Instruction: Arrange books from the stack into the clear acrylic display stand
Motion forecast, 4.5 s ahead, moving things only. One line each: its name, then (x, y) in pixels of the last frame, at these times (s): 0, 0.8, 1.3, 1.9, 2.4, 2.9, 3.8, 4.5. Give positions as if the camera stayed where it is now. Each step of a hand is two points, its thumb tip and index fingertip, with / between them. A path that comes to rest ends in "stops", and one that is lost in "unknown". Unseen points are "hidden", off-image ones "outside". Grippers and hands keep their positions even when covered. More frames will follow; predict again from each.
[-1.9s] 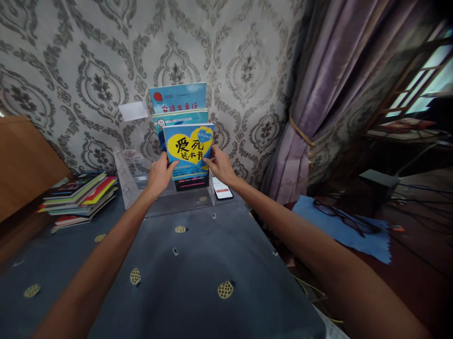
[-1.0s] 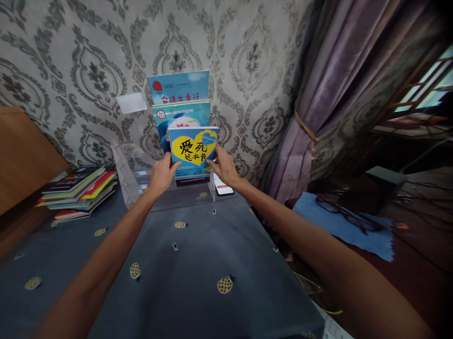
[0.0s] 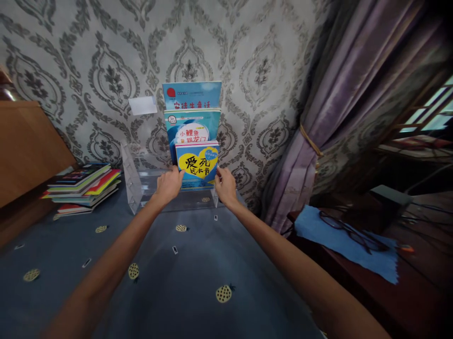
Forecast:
left hand: (183, 172)/(176, 172) (182, 171)/(178, 171) (182, 172)/(179, 172) (177, 183)/(176, 180) (167, 181)/(170, 171) (179, 165)/(178, 147) (161, 185)/(169, 184) (173, 192)/(176, 182)
right hand: (216, 176)/(211, 173) (211, 173)/(213, 158) (212, 175)/(214, 159) (213, 195)/(218, 181) (212, 195)/(219, 186) (209, 151)/(208, 147) (214, 186)/(213, 182) (215, 197)/(219, 189)

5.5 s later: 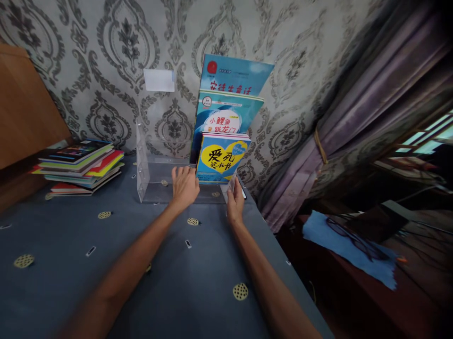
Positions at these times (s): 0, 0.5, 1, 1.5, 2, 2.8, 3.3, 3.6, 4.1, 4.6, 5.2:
left hand: (195, 177)/(198, 174) (196, 178)/(197, 174) (195, 178)/(196, 174) (195, 178)/(196, 175) (189, 171)/(188, 167) (200, 167)/(200, 152) (194, 170)/(196, 154) (162, 204)/(168, 202) (138, 231)/(145, 229) (137, 230)/(142, 228) (142, 228)/(148, 226)
right hand: (228, 189)/(234, 176) (228, 185)/(236, 171) (228, 186)/(234, 171) (228, 187)/(234, 172) (230, 197)/(237, 186) (237, 153)/(236, 143) unknown

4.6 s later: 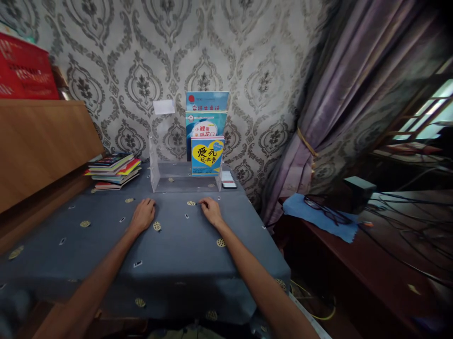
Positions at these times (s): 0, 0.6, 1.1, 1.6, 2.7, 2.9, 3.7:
left hand: (153, 206)/(156, 207) (157, 206)/(160, 205) (187, 174)/(188, 164) (193, 170)/(193, 172) (197, 169)/(195, 172) (193, 170)/(193, 169) (183, 203)/(187, 204)
right hand: (203, 205)/(197, 204) (209, 197)/(205, 193) (220, 173)/(220, 163) (220, 172)/(218, 164) (218, 173)/(219, 164) (219, 174)/(220, 164) (185, 207)/(182, 198)

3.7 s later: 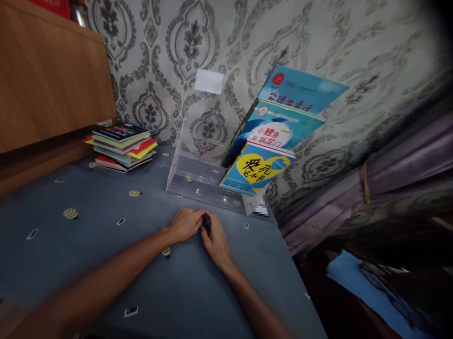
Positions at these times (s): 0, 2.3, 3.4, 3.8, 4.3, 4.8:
black book with colorful pictures: (121, 132) (121, 132) (123, 133) (120, 136) (114, 149) (119, 200)
left hand: (200, 219)/(204, 221) (241, 170)/(237, 147) (124, 145)/(121, 143) (123, 156)/(123, 138) (116, 163)/(120, 160) (132, 219)/(130, 222)
right hand: (202, 228)/(201, 213) (278, 166)/(284, 156) (201, 237)/(192, 236) stops

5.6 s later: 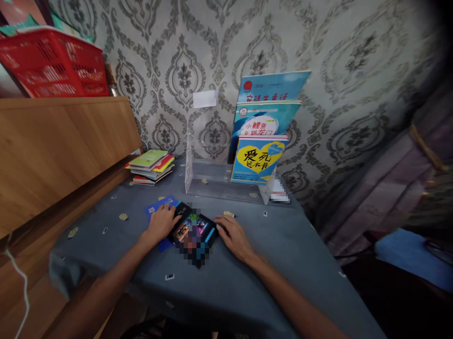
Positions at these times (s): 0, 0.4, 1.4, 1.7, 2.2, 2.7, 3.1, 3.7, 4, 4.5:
black book with colorful pictures: (193, 233) (215, 241) stops
thin royal blue booklet: (160, 213) (164, 219) (164, 218) (169, 225) (169, 222) (156, 206) (150, 201) (132, 193) stops
left hand: (179, 216)/(174, 213) (198, 223)/(197, 221) (187, 225)/(189, 211) (175, 212)/(175, 202) (166, 208)/(158, 205) (154, 196)/(149, 187) (166, 207)/(165, 198) (155, 196)/(157, 191) (191, 208)/(194, 204) (205, 230)/(204, 213)

